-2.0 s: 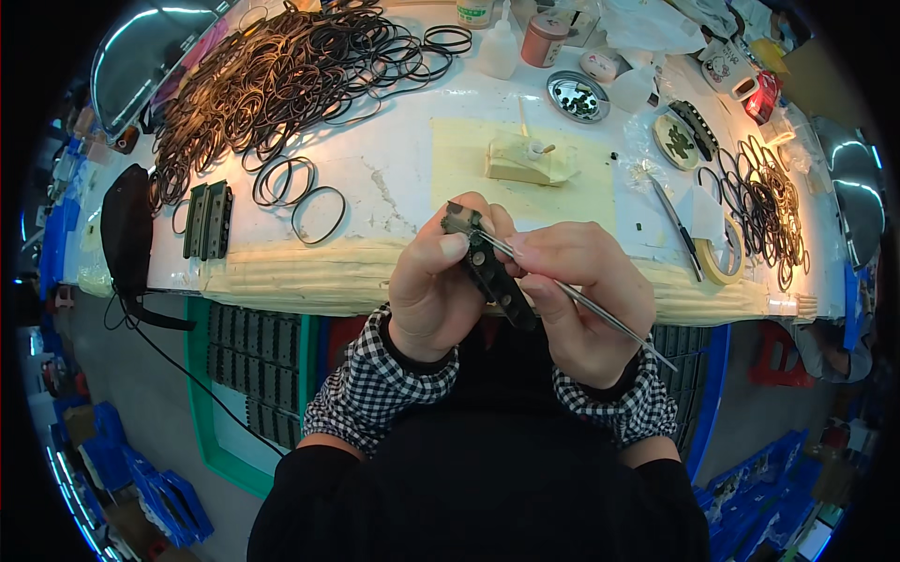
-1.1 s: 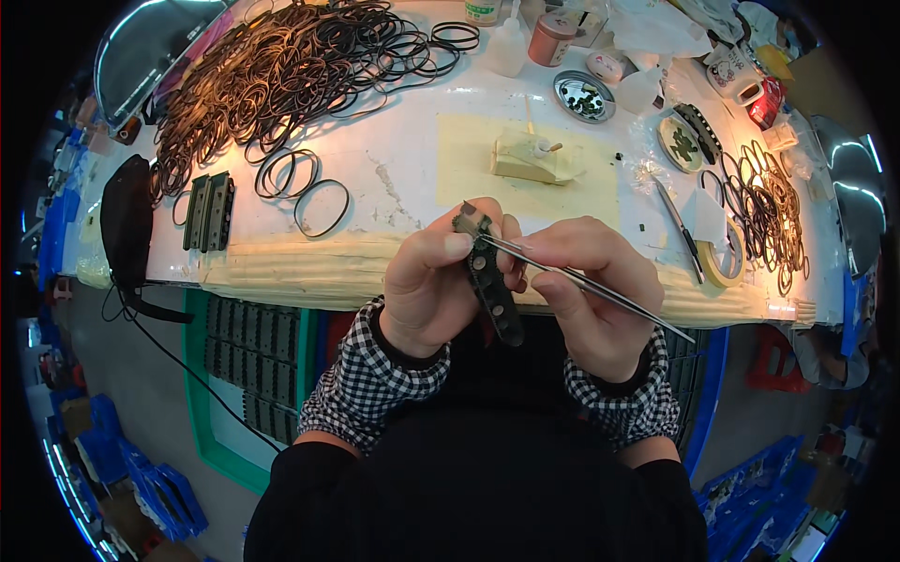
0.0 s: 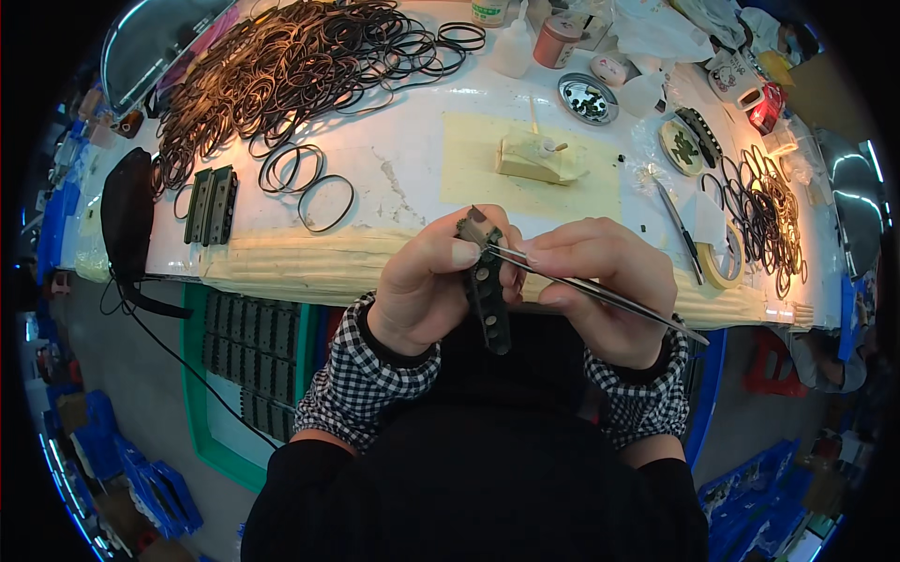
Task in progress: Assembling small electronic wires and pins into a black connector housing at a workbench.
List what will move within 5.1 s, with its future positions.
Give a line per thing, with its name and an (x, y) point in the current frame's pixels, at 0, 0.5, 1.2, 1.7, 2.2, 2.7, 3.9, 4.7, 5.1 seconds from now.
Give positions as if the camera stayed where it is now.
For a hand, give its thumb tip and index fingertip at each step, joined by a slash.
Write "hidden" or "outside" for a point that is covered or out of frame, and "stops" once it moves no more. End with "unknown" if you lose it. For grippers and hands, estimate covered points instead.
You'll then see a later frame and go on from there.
dark green plastic housing with wheels: (485, 280) (485, 278) (476, 244) (478, 217) (480, 217) (480, 215) (455, 227) (460, 232) (462, 234)
metal tweezers: (595, 289) (593, 313) (610, 295) (639, 235) (626, 212) (587, 219) (684, 183) (606, 58) (680, 219)
thin glue applicator stick: (557, 148) (557, 148) (557, 148) (557, 148) (565, 158) (514, 202) (562, 143) stops
translucent white glue bottle: (512, 49) (512, 49) (512, 49) (512, 49) (512, 49) (512, 49) (512, 49) (566, 32) (642, 179)
left hand: (456, 243)/(501, 246) (473, 251)/(500, 247) (504, 253)/(488, 230) (490, 227)/(480, 202) (489, 225)/(477, 203) (495, 225)/(482, 200) (466, 228)/(466, 196) (425, 193)/(447, 188) (426, 195)/(449, 193)
right hand: (527, 301)/(536, 265) (529, 310)/(538, 284) (541, 296)/(545, 260) (601, 170)/(602, 154) (578, 160)/(591, 150) (536, 182)/(537, 182) (662, 120)/(644, 105) (557, 49)/(579, 42) (643, 199)/(653, 166)

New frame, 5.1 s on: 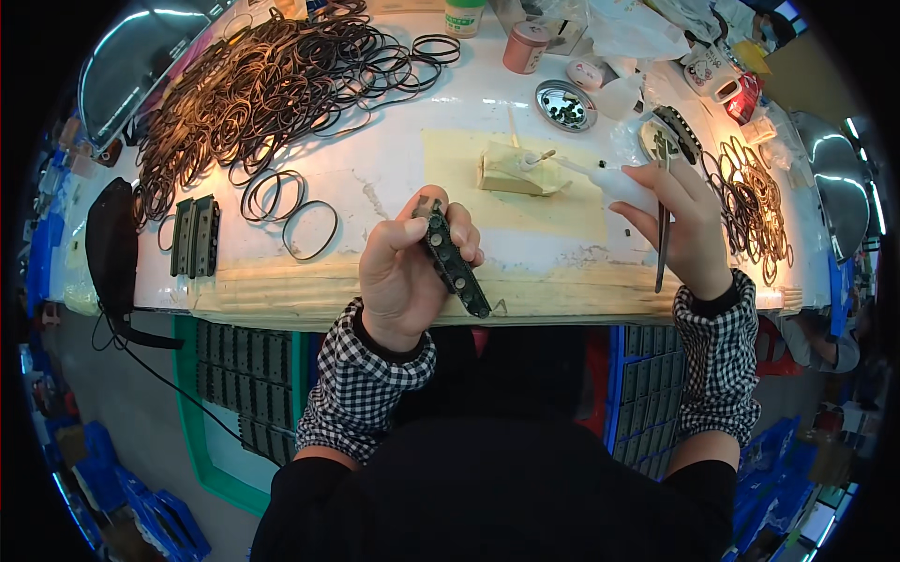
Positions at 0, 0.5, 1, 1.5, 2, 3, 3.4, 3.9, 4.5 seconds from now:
dark green plastic housing with wheels: (449, 256) (448, 256) (448, 256) (449, 256) (448, 256) (352, 261) (337, 287) (331, 288) (345, 282)
metal tweezers: (664, 222) (655, 202) (657, 189) (665, 202) (562, 56) (289, 105) (220, 128) (240, 119) (253, 63)
translucent white glue bottle: (624, 187) (623, 171) (626, 165) (629, 176) (520, 48) (484, 66) stops
right hand: (626, 204)/(635, 172) (640, 186)/(634, 153) (652, 175)/(641, 149) (646, 192)/(642, 159) (522, 70)/(534, 51) (295, 111)/(291, 104) (235, 108)/(226, 109) (258, 98)/(256, 92) (286, 73)/(309, 67)

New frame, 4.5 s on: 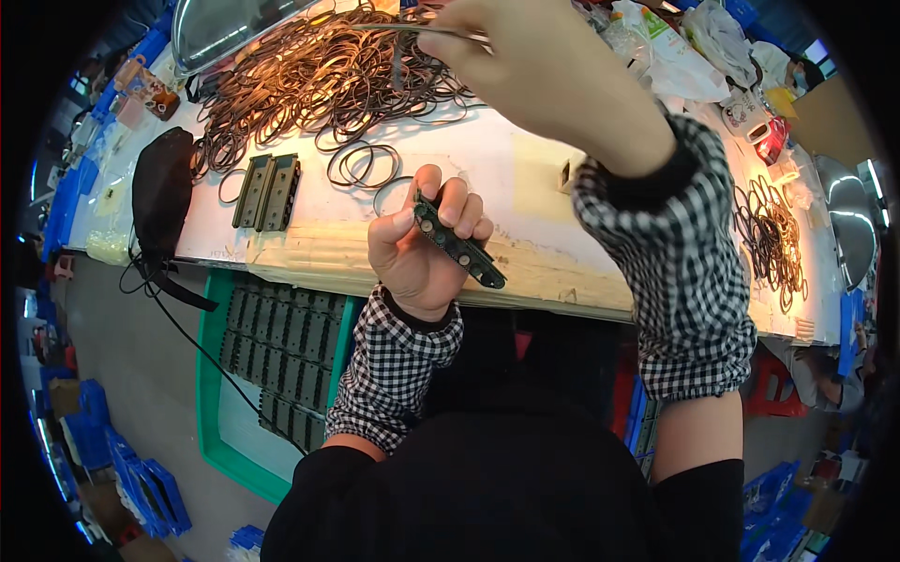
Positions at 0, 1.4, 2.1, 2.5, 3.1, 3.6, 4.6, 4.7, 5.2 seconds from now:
dark green plastic housing with wheels: (456, 243) (509, 269) (514, 273) (515, 273) (537, 275) (502, 274) (499, 271) (499, 270) (506, 264)
metal tweezers: (419, 30) (660, 228) (659, 225) (649, 234) (668, 230) (652, 239) (637, 233) (637, 233) (660, 226)
black rubber track loop: (404, 59) (584, 233) (577, 240) (571, 250) (605, 211) (573, 242) (569, 242) (573, 240) (590, 224)
left hand: (397, 219)/(423, 198) (450, 231)/(547, 187) (462, 247)/(550, 203) (475, 246)/(555, 207) (542, 277)/(574, 242) (464, 252)/(549, 225) unknown
right hand: (451, 48)/(464, 50) (612, 212)/(585, 212) (604, 224)/(581, 211) (598, 246)/(574, 225) (621, 206)/(613, 203) (605, 218)/(586, 224) (596, 217)/(561, 239) (597, 217)/(563, 238) (620, 209)/(605, 225)

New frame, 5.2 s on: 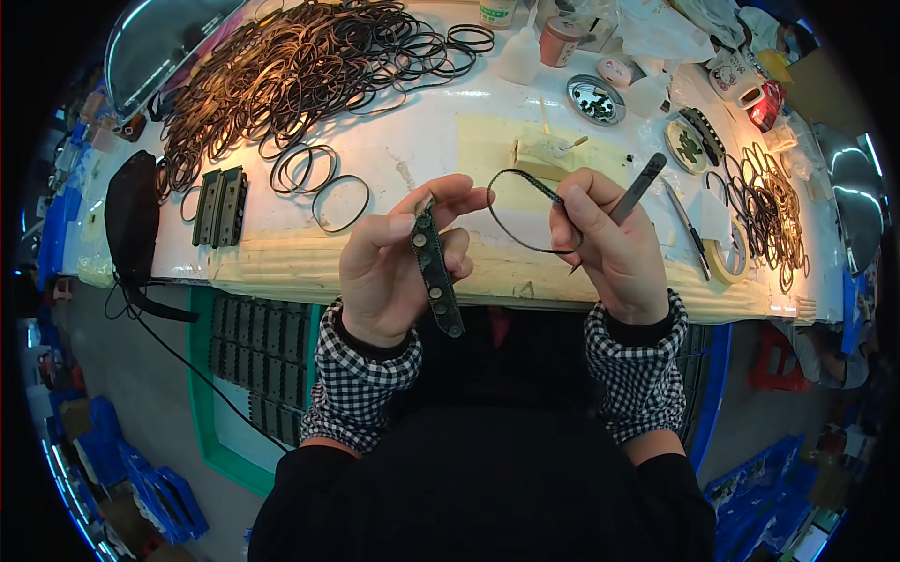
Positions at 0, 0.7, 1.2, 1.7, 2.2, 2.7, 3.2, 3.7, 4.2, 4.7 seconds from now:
dark green plastic housing with wheels: (436, 267) (461, 225) (484, 252) (482, 237) (475, 234) (472, 228) (473, 227) (480, 232) (485, 254) (499, 282)
metal tweezers: (622, 208) (558, 257) (602, 224) (590, 222) (551, 253) (571, 248) (599, 227) (585, 220) (583, 235) (599, 252)
black rubber track loop: (534, 211) (556, 227) (509, 203) (503, 208) (507, 214) (500, 232) (520, 210) (521, 203) (522, 239) (542, 255)
left hand: (391, 218)/(468, 178) (389, 187)/(457, 165) (468, 218)/(483, 179) (493, 226)/(466, 165) (464, 211)/(471, 168) (469, 222)/(445, 162) (475, 224)/(440, 161) (475, 220)/(458, 161) (477, 215)/(496, 183) (495, 224)/(533, 224)
right hand: (569, 191)/(554, 211) (543, 251)/(543, 234) (523, 216)/(524, 209) (514, 223)/(516, 215) (497, 256)/(505, 249) (501, 243)/(511, 236) (522, 223)/(525, 213) (518, 232)/(516, 217) (530, 229)/(524, 208) (536, 225)/(532, 211)

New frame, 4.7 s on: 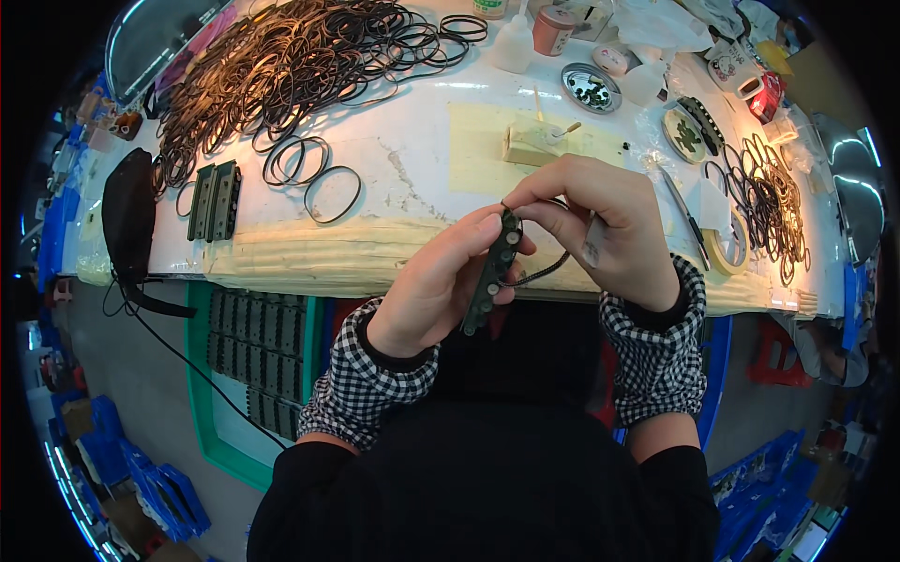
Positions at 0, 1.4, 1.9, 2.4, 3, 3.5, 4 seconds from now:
dark green plastic housing with wheels: (492, 271) (490, 280) (499, 274) (477, 224) (468, 225) (482, 254) (492, 272)
metal tweezers: (593, 239) (576, 248) (578, 265) (573, 240) (540, 242) (562, 223) (573, 264)
black rubber track loop: (536, 243) (536, 254) (539, 260) (515, 179) (510, 193) (522, 229) (538, 251)
left hand: (486, 212)/(527, 212) (492, 217)/(533, 218) (502, 224)/(530, 208) (488, 212)/(465, 160) (477, 214)/(457, 155) (478, 208)/(512, 182) (497, 227)/(534, 227)
right hand: (529, 212)/(524, 198) (525, 222)/(532, 209) (531, 225)/(540, 212) (513, 217)/(529, 203) (494, 224)/(516, 215) (508, 201)/(499, 179) (521, 219)/(523, 204)

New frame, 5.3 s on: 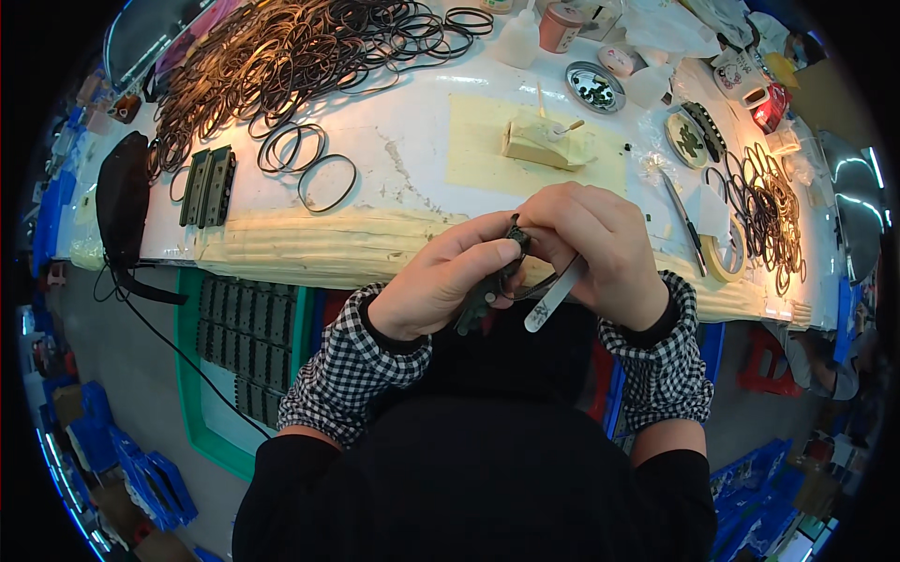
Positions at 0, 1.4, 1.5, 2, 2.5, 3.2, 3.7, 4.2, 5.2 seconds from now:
dark green plastic housing with wheels: (492, 277) (484, 241) (483, 243) (484, 242) (487, 239) (479, 254) (481, 245) (480, 259) (483, 263)
metal tweezers: (562, 285) (561, 318) (556, 321) (568, 309) (546, 336) (550, 238) (526, 292) (530, 268) (541, 257)
black rubber track loop: (536, 267) (523, 211) (525, 212) (529, 213) (537, 221) (529, 255) (519, 262) (530, 261) (528, 256)
left hand: (513, 244)/(545, 237) (504, 232)/(503, 180) (504, 231)/(501, 180) (502, 228)/(506, 180) (513, 236)/(511, 182) (509, 233)/(530, 200) (506, 231)/(525, 202) (509, 233)/(531, 199) (504, 233)/(527, 194)
right hand: (541, 242)/(532, 217) (506, 285)/(504, 254) (502, 282)/(500, 252) (508, 278)/(510, 246) (504, 279)/(513, 249) (532, 220)/(524, 198) (526, 237)/(522, 216) (525, 221)/(524, 206) (521, 223)/(523, 203)

